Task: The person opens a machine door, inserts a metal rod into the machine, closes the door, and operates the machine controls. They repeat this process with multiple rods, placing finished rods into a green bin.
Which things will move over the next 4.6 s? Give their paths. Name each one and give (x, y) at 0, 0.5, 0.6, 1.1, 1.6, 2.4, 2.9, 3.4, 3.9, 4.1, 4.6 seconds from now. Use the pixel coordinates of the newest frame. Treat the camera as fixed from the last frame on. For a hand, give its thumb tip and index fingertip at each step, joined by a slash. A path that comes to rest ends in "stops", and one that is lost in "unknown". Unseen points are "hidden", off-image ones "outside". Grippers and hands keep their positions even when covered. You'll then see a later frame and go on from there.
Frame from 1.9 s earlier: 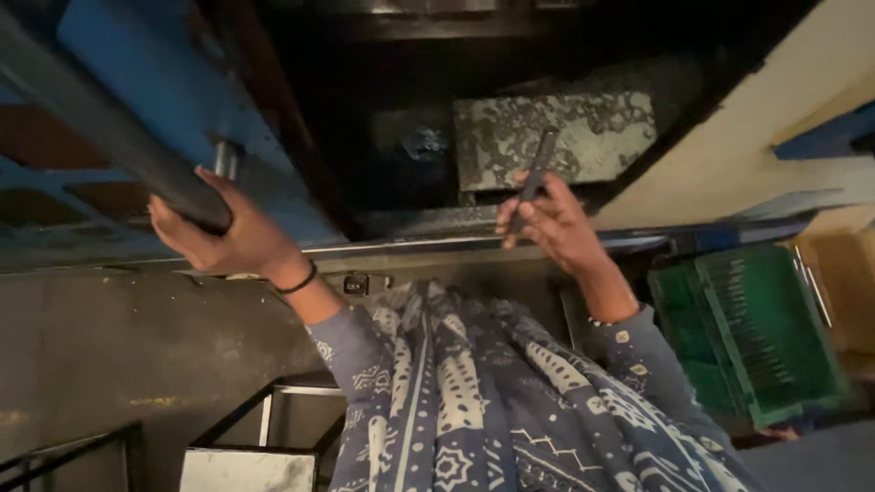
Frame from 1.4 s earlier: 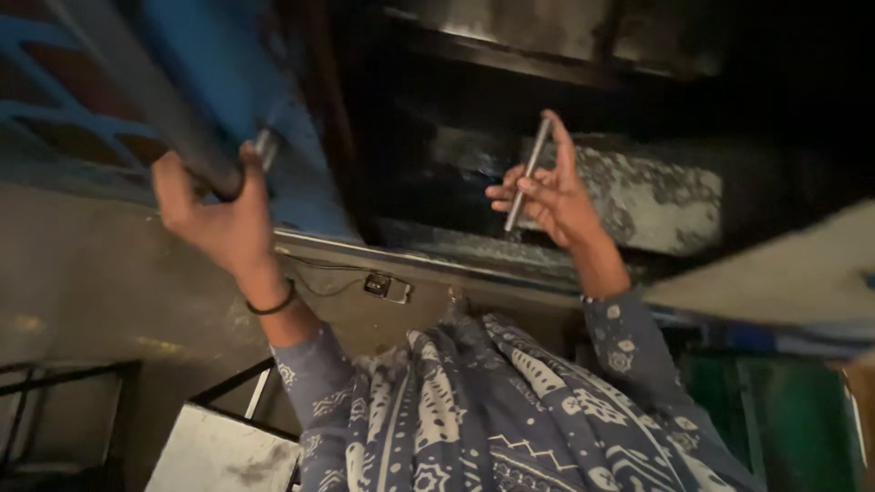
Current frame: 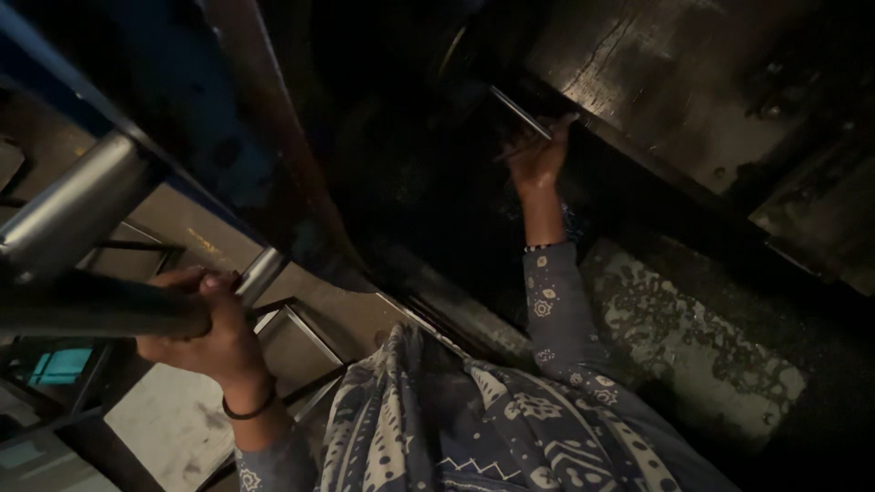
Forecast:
blue sliding machine door with brown windows: (150, 109) (167, 122) (175, 133) (159, 106) (157, 77) (196, 141) (285, 200) (394, 274) (531, 366) (543, 407) (543, 407)
steel rod: hidden hidden hidden (543, 123) (549, 115) outside outside outside outside outside outside
left hand: (209, 274)/(202, 273) (196, 264)/(194, 272) (195, 268)/(197, 271) (198, 263)/(197, 265) (225, 249)/(215, 250) (287, 172)/(220, 141) unknown
right hand: (576, 118)/(538, 117) (522, 81)/(502, 100) (516, 81)/(506, 106) (521, 100)/(519, 101) (531, 87)/(532, 91) outside/(623, 471) outside outside outside outside outside

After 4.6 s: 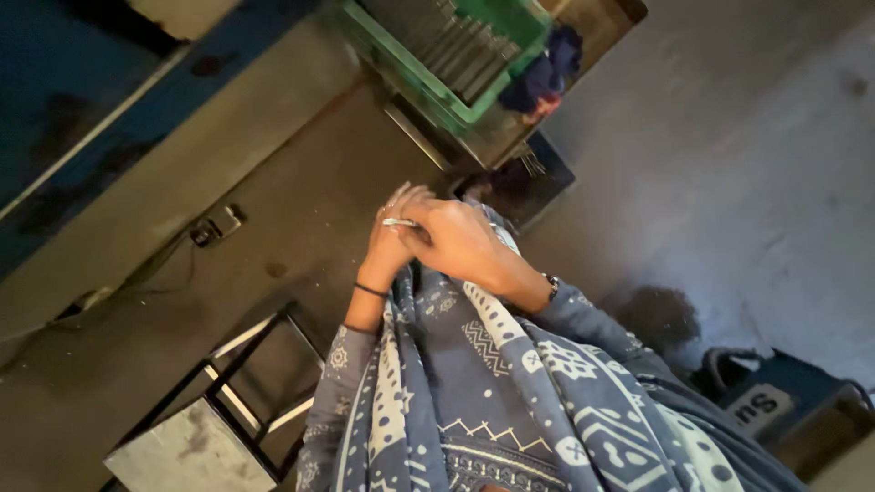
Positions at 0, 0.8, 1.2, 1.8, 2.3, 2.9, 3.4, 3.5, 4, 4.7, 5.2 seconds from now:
steel rod: (412, 225) (529, 149) (475, 141) (457, 161) (455, 149) (453, 168) (434, 200) (435, 200) (418, 200) (421, 204) (407, 210)
small metal snap gauge: hidden hidden (448, 175) (443, 175) (422, 159) (427, 175) (404, 198) (386, 204) (392, 207) (400, 210) (389, 211)
left hand: (431, 222)/(431, 195) (477, 169)/(490, 138) (446, 154)/(448, 144) (441, 149)/(442, 149) (440, 152)/(431, 148) (442, 165)/(439, 171) (389, 166)/(393, 185) (371, 172)/(380, 188) (403, 184)/(397, 189) (386, 181)/(396, 194) (377, 188)/(383, 199)
right hand: (399, 235)/(394, 217) (509, 149)/(517, 150) (472, 143)/(482, 147) (459, 162)/(451, 160) (453, 163)/(448, 154) (446, 184)/(441, 185) (418, 216)/(425, 208) (410, 213)/(429, 205) (410, 214)/(409, 212) (417, 228)/(417, 219) (410, 227)/(415, 222)

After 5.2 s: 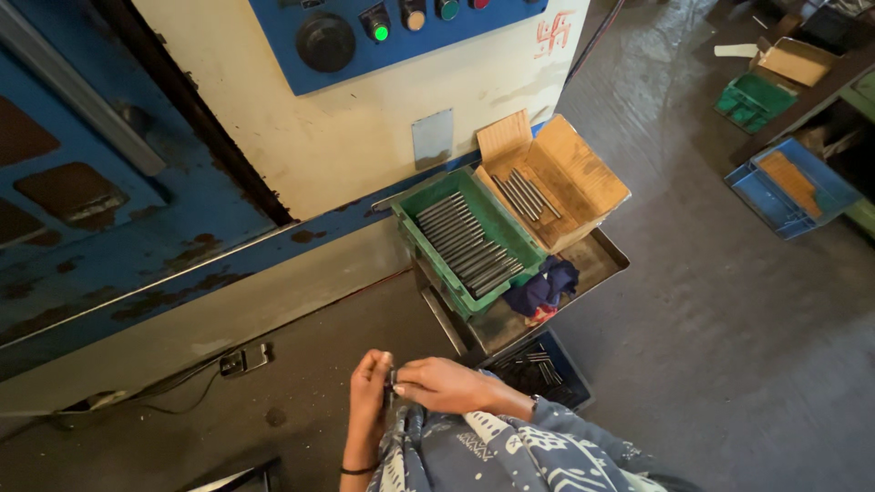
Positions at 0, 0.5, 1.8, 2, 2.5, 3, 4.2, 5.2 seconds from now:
steel rod: (401, 379) (416, 376) (478, 342) (439, 361) outside outside outside outside
left hand: (386, 356)/(388, 368) (406, 362)/(400, 374) (457, 348)/(459, 343) (405, 410)/(404, 401) outside outside outside outside
right hand: (398, 394)/(405, 392) (409, 392)/(406, 389) (484, 351)/(473, 336) (446, 367)/(431, 354) outside outside outside outside

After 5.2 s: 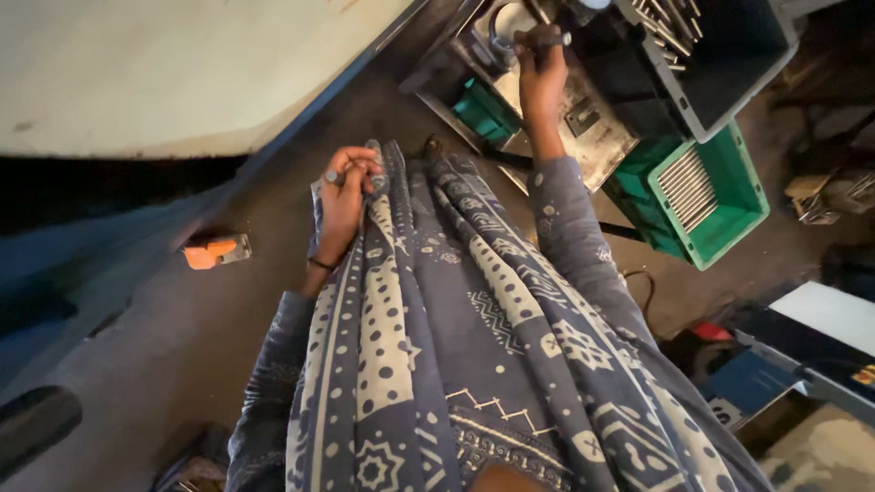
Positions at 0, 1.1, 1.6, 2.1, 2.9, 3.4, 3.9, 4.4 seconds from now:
steel rod: (335, 180) (311, 189) (312, 188) (309, 187) (473, 120) hidden hidden hidden
steel rod: (547, 41) hidden (529, 24) (529, 21) (605, 102) (651, 94) (573, 54) (542, 63)
left hand: (371, 126)/(388, 116) (342, 139)/(356, 126) (342, 139)/(356, 126) (338, 139)/(352, 125) (512, 108)/(505, 106) (525, 81)/(455, 91) (500, 70)/(430, 102) (517, 66)/(440, 107)

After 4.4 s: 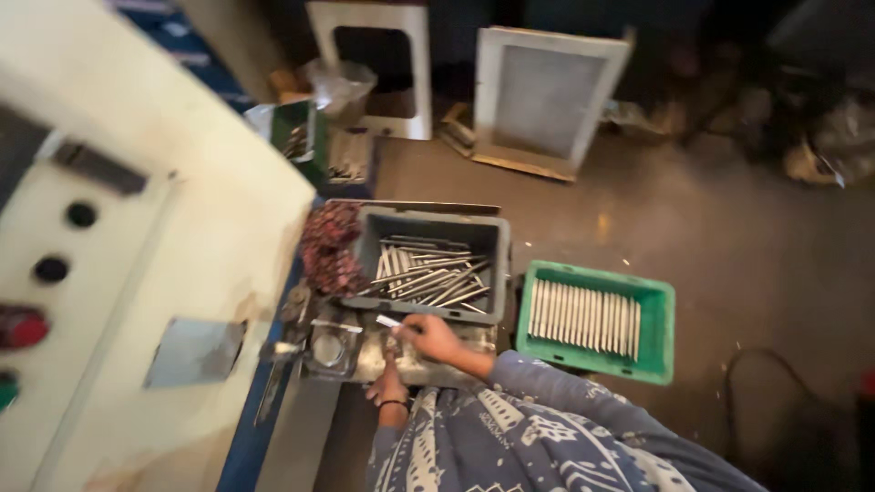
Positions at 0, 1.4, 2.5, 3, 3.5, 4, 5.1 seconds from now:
steel rod: hidden (386, 370) (392, 351) (390, 373) (392, 368) (401, 383) (413, 386)
steel rod: (398, 327) (408, 351) (427, 349) (430, 352) (431, 361) (467, 315) (464, 344)
small metal snap gauge: (392, 347) (400, 365) (415, 355) (403, 372) (411, 369) (415, 372) hidden
left hand: (389, 337)/(367, 396) (391, 347)/(399, 345) (406, 320)/(410, 332) (394, 326)/(404, 337) (404, 319)/(403, 324) (403, 339)/(410, 355) (430, 359)/(385, 387)
right hand: (394, 331)/(400, 331) (412, 351)/(418, 360) (430, 353)/(439, 361) (437, 357)/(443, 355) (435, 360)/(445, 367) (445, 326)/(464, 333) (457, 353)/(469, 357)

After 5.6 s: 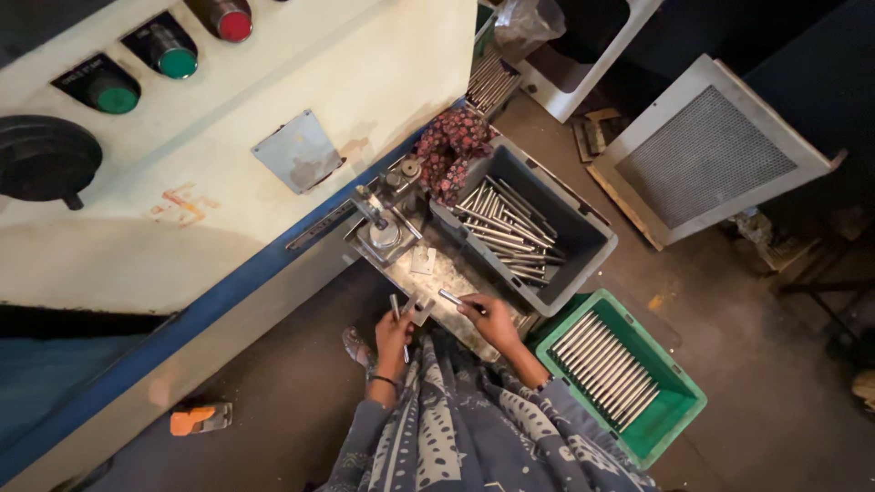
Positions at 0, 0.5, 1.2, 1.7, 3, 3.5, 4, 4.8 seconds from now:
steel rod: (399, 327) (406, 327) (430, 301) (433, 312) (322, 360) (194, 384) outside outside
steel rod: (461, 303) (424, 306) (429, 303) (523, 330) hidden hidden hidden hidden
small metal snap gauge: (417, 313) (413, 315) (438, 303) (451, 310) hidden hidden hidden hidden
blue sliding machine door with gray windows: (55, 383) (55, 383) (55, 383) (55, 383) (55, 383) (55, 383) (55, 383) outside
left hand: (416, 302)/(415, 303) (417, 289)/(427, 289) (452, 278)/(450, 276) (465, 285)/(465, 287) (318, 330)/(332, 325) (181, 400)/(158, 376) outside outside
right hand: (460, 308)/(459, 302) (431, 315)/(427, 308) (437, 312)/(435, 312) (509, 330)/(503, 328) (539, 292)/(555, 286) (226, 396)/(215, 383) outside outside

